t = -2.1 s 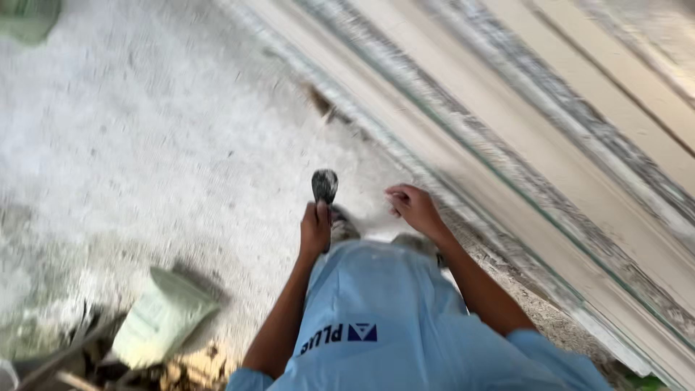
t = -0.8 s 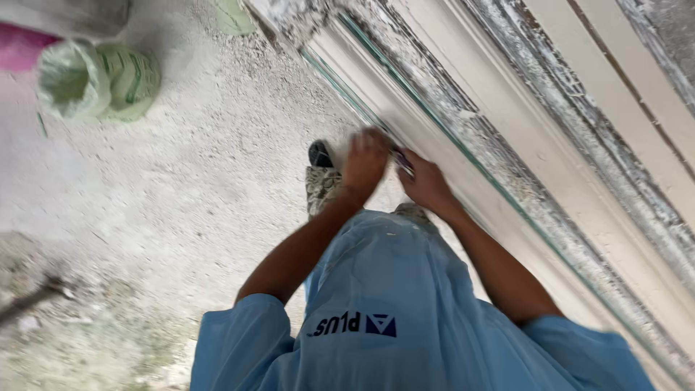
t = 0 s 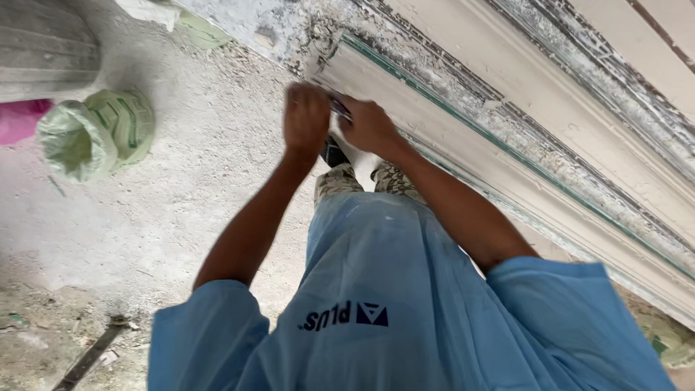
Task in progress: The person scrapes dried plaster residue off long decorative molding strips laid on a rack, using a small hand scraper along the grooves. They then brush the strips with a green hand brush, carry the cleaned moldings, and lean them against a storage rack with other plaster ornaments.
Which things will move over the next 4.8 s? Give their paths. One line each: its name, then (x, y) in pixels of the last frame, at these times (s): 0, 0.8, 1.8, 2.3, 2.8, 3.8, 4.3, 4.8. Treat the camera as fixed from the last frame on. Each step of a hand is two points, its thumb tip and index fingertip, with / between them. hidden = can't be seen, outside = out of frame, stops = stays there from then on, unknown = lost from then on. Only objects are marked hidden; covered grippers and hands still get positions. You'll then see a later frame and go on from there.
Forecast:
small metal scraper with purple handle: (333, 103) (339, 116) (373, 117) (397, 135) (439, 160) (490, 187) (504, 197) (514, 206)
left hand: (325, 109)/(317, 94) (343, 141)/(347, 133) (362, 121)/(378, 118) (385, 130)/(405, 135) (420, 160)/(443, 160) (485, 183)/(485, 179) (491, 192)/(505, 190) (495, 199)/(512, 198)
right hand: (352, 127)/(343, 105) (352, 186)/(355, 146) (485, 194)/(522, 217) (478, 195)/(512, 217) (478, 196)/(515, 217) (515, 236)/(540, 241) (551, 238)/(579, 255) (548, 238)/(575, 257)

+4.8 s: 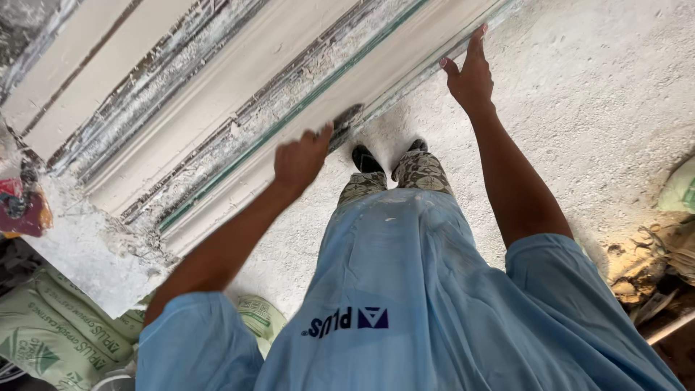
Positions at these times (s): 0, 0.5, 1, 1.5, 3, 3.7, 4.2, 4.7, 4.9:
small metal scraper with purple handle: (338, 127) (339, 126) (346, 128) (349, 125) (342, 139) (371, 117) (404, 85) outside (472, 35)
left hand: (318, 150)/(325, 130) (321, 144)/(330, 125) (330, 142)/(339, 121) (331, 134)/(339, 113) (314, 159)/(330, 137) (353, 138)/(364, 117) (380, 110)/(396, 86) outside (444, 62)/(459, 35)
right hand: (438, 59)/(485, 24) (440, 65)/(485, 27) (441, 66)/(486, 26) (439, 67)/(485, 28) (478, 57)/(484, 15) (494, 28)/outside outside outside outside

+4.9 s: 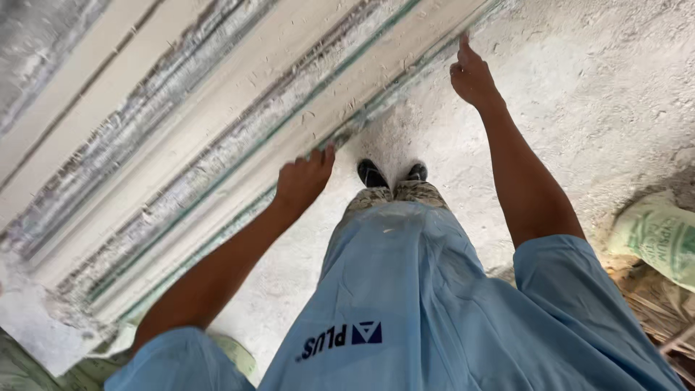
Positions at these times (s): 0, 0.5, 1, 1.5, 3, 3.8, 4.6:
small metal scraper with purple handle: (340, 139) (402, 84) (491, 7) (472, 26) outside outside outside
left hand: (317, 162)/(328, 140) (382, 99)/(391, 82) (464, 35)/(470, 17) (466, 47)/(469, 26) outside outside outside
right hand: (451, 62)/(463, 19) (474, 56)/(473, 41) outside outside outside outside outside

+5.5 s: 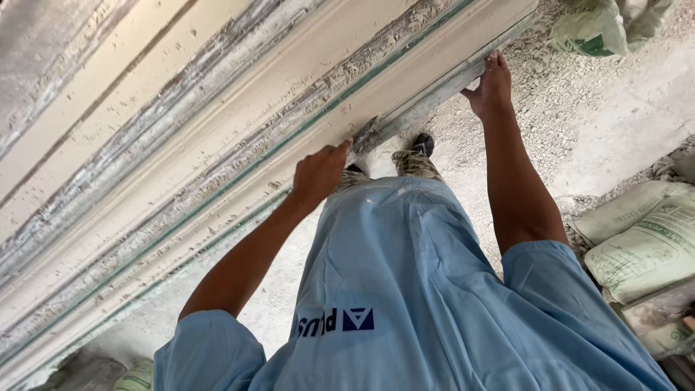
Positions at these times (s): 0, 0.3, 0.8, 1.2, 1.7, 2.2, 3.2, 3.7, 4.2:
small metal scraper with purple handle: (361, 139) (366, 120) (366, 123) (383, 122) (377, 125) (366, 137) (513, 45) (541, 21) (291, 225)
left hand: (344, 153)/(349, 138) (356, 126)/(360, 122) (351, 141)/(356, 124) (359, 145)/(365, 127) (371, 137)/(378, 118) (334, 162)/(352, 139) (495, 68)/(493, 66) (525, 27)/(525, 21) (311, 233)/(292, 226)
right hand: (494, 41)/(489, 30) (490, 34)/(477, 25) (494, 42)/(482, 33) (495, 44)/(488, 35) (489, 38)/(474, 34) (484, 37)/(472, 41) (490, 36)/(473, 31) (487, 35)/(474, 35) (390, 166)/(386, 156)

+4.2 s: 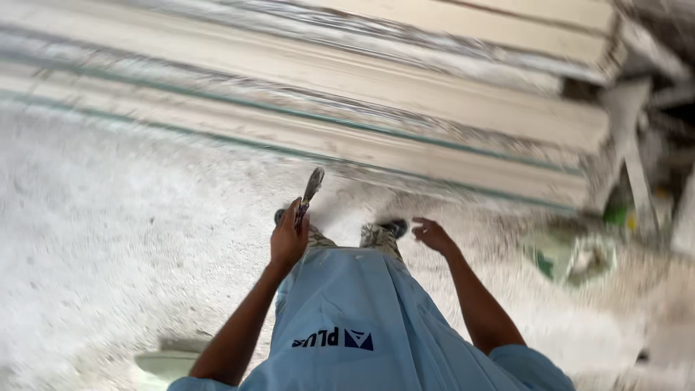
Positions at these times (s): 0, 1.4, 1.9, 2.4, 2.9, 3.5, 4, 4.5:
small metal scraper with purple handle: (308, 194) outside outside outside stops
left hand: (310, 215)/(300, 196) outside outside outside outside outside outside outside
right hand: (403, 224)/(403, 215) outside outside unknown

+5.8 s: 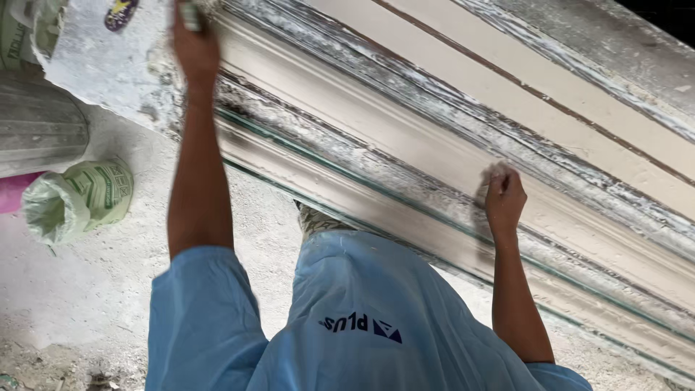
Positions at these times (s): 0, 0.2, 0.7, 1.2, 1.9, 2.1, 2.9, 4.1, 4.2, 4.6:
green hand brush: (192, 17) (324, 110) (197, 77) (173, 151) (232, 126) (242, 169) (471, 232) (447, 196) (317, 176) (499, 288)
left hand: (226, 23)/outside (328, 116)/(320, 82) (175, 92)/(187, 72) (156, 152)/(172, 136) (238, 146)/(221, 106) (254, 182)/(237, 152) (459, 213)/(460, 183) (429, 210)/(425, 185) (335, 190)/(319, 171) (483, 272)/(480, 263)
right hand: (493, 170)/(501, 159) (446, 165)/(458, 153) (405, 189)/(423, 180) (359, 184)/(369, 168) (431, 259)/(446, 255) (436, 268)/(419, 266) (532, 284)/(504, 283) (539, 304)/(515, 291) (529, 312)/(507, 299) (536, 297)/(495, 285)

